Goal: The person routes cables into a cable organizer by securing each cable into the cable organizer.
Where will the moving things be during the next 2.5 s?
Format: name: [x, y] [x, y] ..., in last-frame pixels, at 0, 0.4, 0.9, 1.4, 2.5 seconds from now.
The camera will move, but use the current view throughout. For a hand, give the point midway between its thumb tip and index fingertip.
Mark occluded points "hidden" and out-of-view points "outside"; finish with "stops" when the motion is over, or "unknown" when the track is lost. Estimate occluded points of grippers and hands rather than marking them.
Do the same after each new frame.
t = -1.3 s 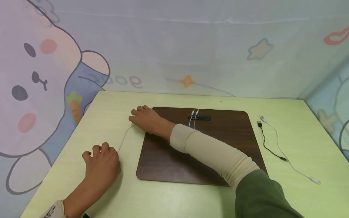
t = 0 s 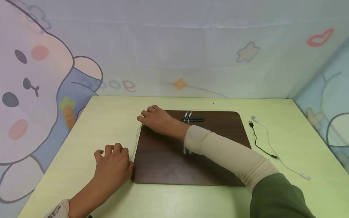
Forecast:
short white cable: [136, 140] [143, 139] [153, 138] [164, 134] [185, 131]
left hand: [129, 160] [137, 157] [147, 156] [158, 155] [184, 150]
right hand: [146, 120] [152, 118] [160, 117] [168, 114] [185, 112]

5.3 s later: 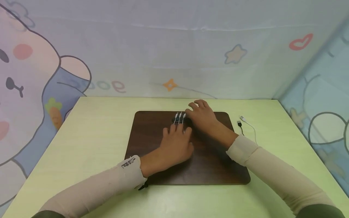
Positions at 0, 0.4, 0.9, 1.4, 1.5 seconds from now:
short white cable: [183, 124] [189, 144] stops
left hand: [188, 137] [190, 129] [197, 125] [202, 120] [203, 120]
right hand: [188, 113] [196, 117] [206, 128] [218, 141] [220, 142]

